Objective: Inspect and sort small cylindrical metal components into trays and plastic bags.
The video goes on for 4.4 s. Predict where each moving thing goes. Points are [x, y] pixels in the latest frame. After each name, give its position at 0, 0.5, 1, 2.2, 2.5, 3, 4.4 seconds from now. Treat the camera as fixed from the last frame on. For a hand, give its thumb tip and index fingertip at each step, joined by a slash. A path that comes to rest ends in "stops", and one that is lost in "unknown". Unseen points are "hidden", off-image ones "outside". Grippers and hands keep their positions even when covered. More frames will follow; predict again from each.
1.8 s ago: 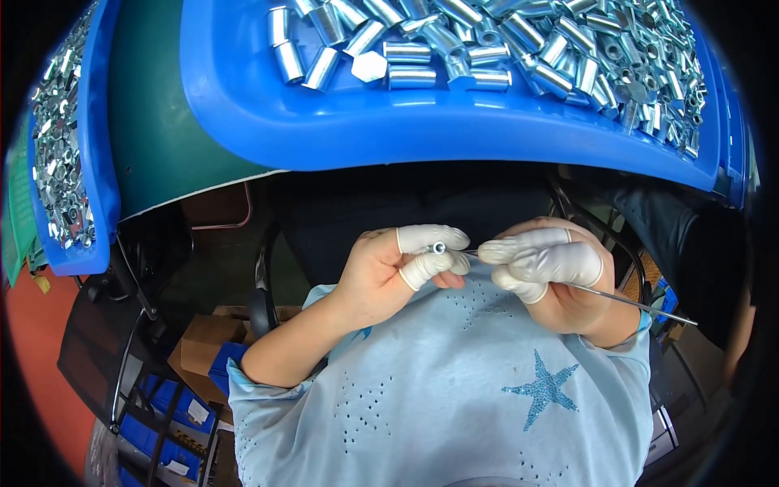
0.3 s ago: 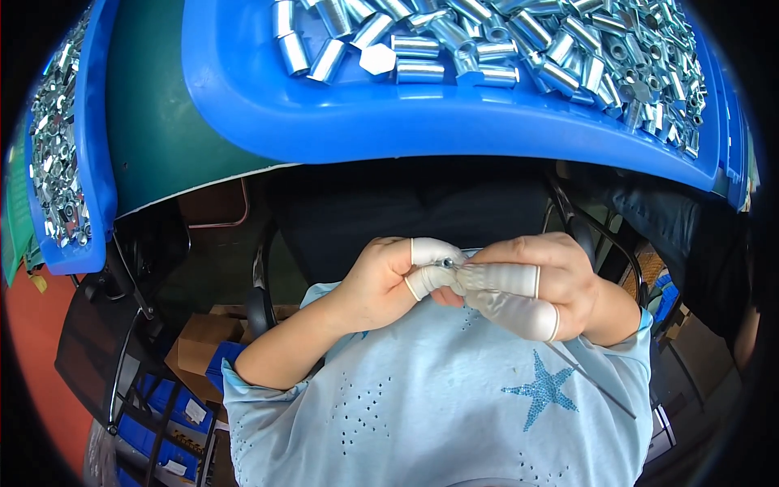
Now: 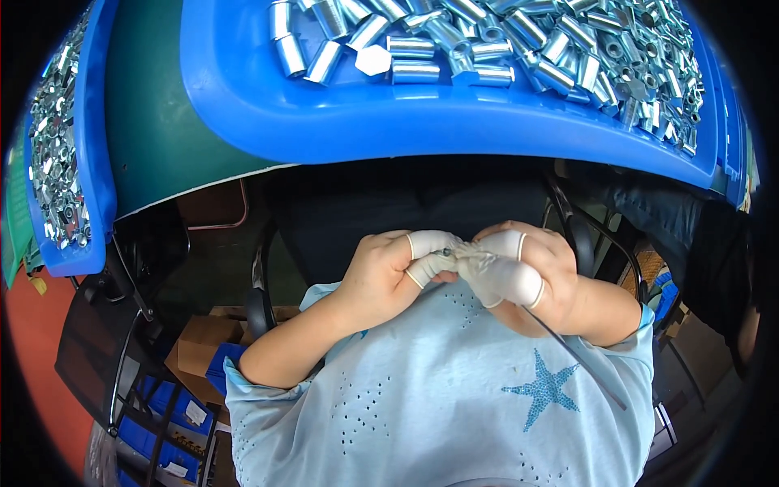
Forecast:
small silver cylindrical standoff: [447, 253] [430, 237] [435, 247] [440, 248] [440, 248] [436, 248] [429, 247]
thin metal pick rod: [539, 323] [571, 265] [563, 279] [562, 279] [563, 276] [530, 319] [583, 269]
left hand: [448, 258]/[456, 248] [436, 243]/[447, 227] [441, 253]/[451, 235] [443, 256]/[452, 239] stops
right hand: [473, 278]/[479, 264] [494, 259]/[517, 246] [481, 269]/[498, 259] [469, 267]/[484, 256] [469, 265]/[488, 257] [459, 275]/[470, 259] [501, 263]/[519, 253]

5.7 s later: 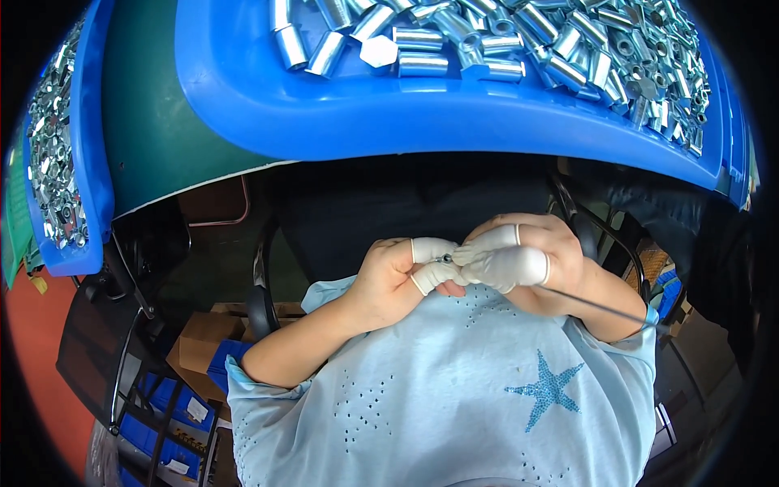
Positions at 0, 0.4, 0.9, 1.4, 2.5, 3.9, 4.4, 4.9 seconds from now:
small silver cylindrical standoff: [447, 258] [446, 253] [432, 256] [429, 263] [448, 279] [468, 288] stops
thin metal pick rod: [560, 292] [558, 276] [613, 301] [607, 292] [600, 302] [596, 291] [603, 302] [599, 302]
left hand: [452, 272]/[463, 260] [452, 264]/[461, 254] [446, 259]/[457, 247] [442, 272]/[457, 244] [457, 291]/[471, 270] [471, 300]/[491, 287] stops
right hand: [472, 272]/[470, 257] [470, 269]/[478, 256] [534, 284]/[559, 272] [530, 283]/[555, 274] [517, 307]/[539, 286] [520, 304]/[535, 261] [517, 295]/[552, 285] [510, 308]/[534, 287]

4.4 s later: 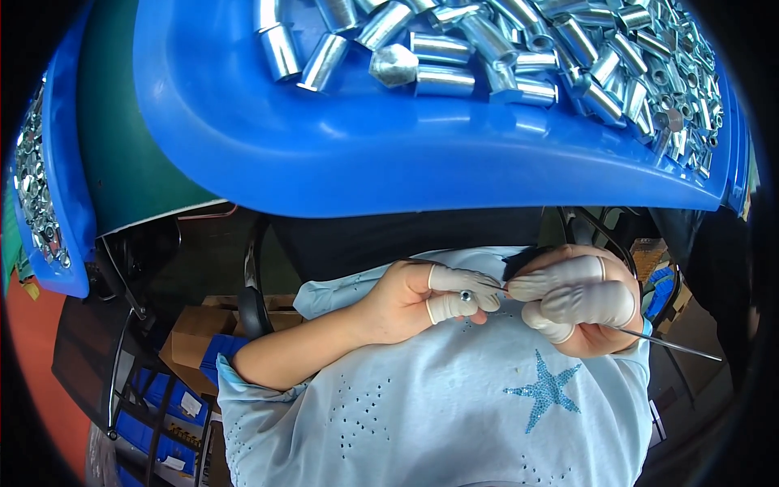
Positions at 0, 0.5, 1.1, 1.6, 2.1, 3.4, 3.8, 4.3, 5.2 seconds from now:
small silver cylindrical standoff: [466, 296] [468, 295] [476, 295] [459, 277] [469, 271] hidden hidden hidden hidden
thin metal pick rod: [602, 324] [597, 321] [571, 333] [637, 290] [577, 301] [643, 299] [580, 20] hidden hidden
left hand: [470, 305]/[492, 296] [472, 307]/[493, 290] [470, 301]/[488, 290] [465, 286]/[477, 277] [470, 284]/[483, 268] [120, 44]/[101, 29] unknown
right hand: [517, 311]/[553, 304] [508, 320]/[534, 303] [502, 314]/[498, 301] [526, 280]/[540, 275] [498, 288]/[506, 285] [560, 305]/[587, 304] unknown

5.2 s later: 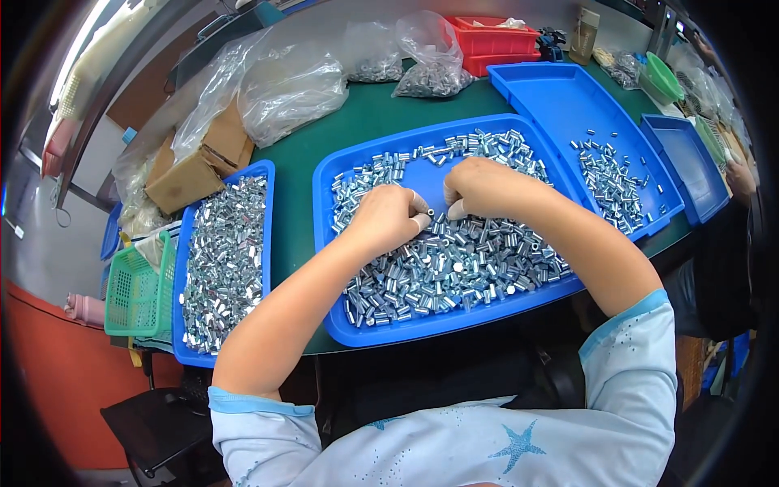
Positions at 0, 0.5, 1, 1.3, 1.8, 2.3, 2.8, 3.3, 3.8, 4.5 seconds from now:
bunch of silver standoffs: [428, 213] [427, 206] [426, 199] [425, 195] [411, 182] hidden hidden hidden hidden hidden
left hand: [422, 225]/[420, 210] [437, 204]/[430, 199] [420, 216]/[414, 212] [431, 201]/[426, 199] [420, 194]/[419, 188] [419, 204]/[414, 202] [418, 216]/[414, 214] [417, 217]/[417, 215] [419, 215]/[419, 213] [410, 214]/[411, 214]
right hand: [459, 216]/[454, 204] [464, 207]/[460, 194] [469, 192]/[468, 181] [465, 179]/[463, 168] [466, 179]/[460, 173] [457, 176]/[448, 170] [463, 153]/[460, 146] [458, 172]/[457, 168] [444, 172]/[442, 167] [443, 171]/[441, 171]

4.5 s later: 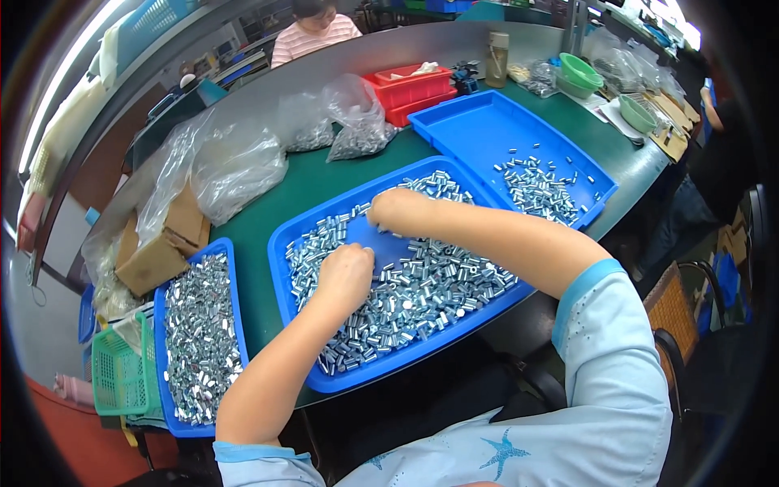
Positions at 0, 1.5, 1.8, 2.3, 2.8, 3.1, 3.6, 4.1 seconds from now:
large rounded blue tray of metal standoffs: [396, 270] [396, 270] [396, 270] [396, 270] [392, 272] [396, 274] [399, 270] [417, 267]
bunch of silver standoffs: hidden [414, 379] [437, 400] [312, 354] hidden hidden hidden hidden
bunch of silver standoffs: hidden [448, 369] [461, 387] [542, 213] [522, 251] hidden hidden hidden
left hand: [362, 265]/[362, 265] [416, 372]/[415, 364] [443, 400]/[441, 391] [317, 344]/[316, 327] [292, 266]/[297, 263] [292, 273]/[294, 270] [287, 278]/[285, 273] [281, 272]/[282, 268]
right hand: [385, 221]/[384, 221] [445, 375]/[435, 354] [459, 396]/[453, 378] [540, 224]/[538, 206] [518, 256]/[518, 239] [518, 247]/[523, 230] [522, 188]/[520, 178] [486, 183]/[484, 171]

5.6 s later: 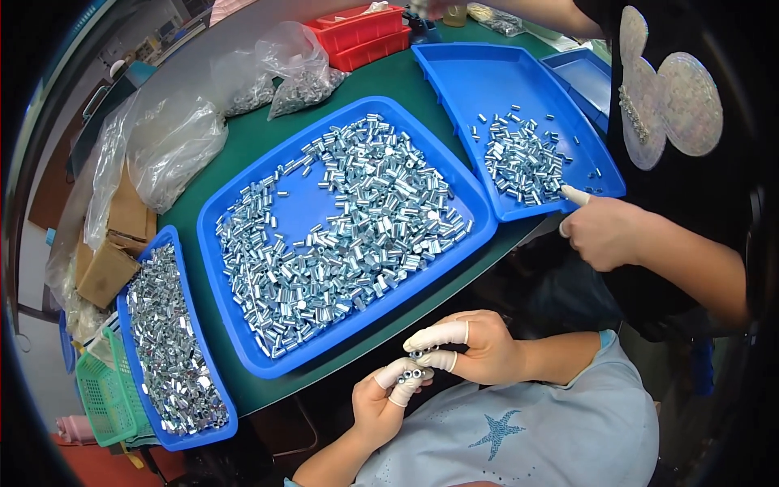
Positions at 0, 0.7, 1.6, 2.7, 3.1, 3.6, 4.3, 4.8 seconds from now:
bunch of silver standoffs: [410, 375] [411, 370] [415, 386] [421, 410] [427, 407] [426, 407] [423, 412] [427, 414]
bunch of silver standoffs: [422, 352] [428, 358] [427, 366] [431, 386] [433, 392] [432, 393] stops
left hand: [417, 376]/[423, 369] [417, 371]/[417, 359] [418, 387]/[418, 377] [430, 413]/[423, 402] [434, 412]/[426, 401] [433, 411]/[426, 400] [429, 415]/[425, 403] [434, 418]/[428, 406]

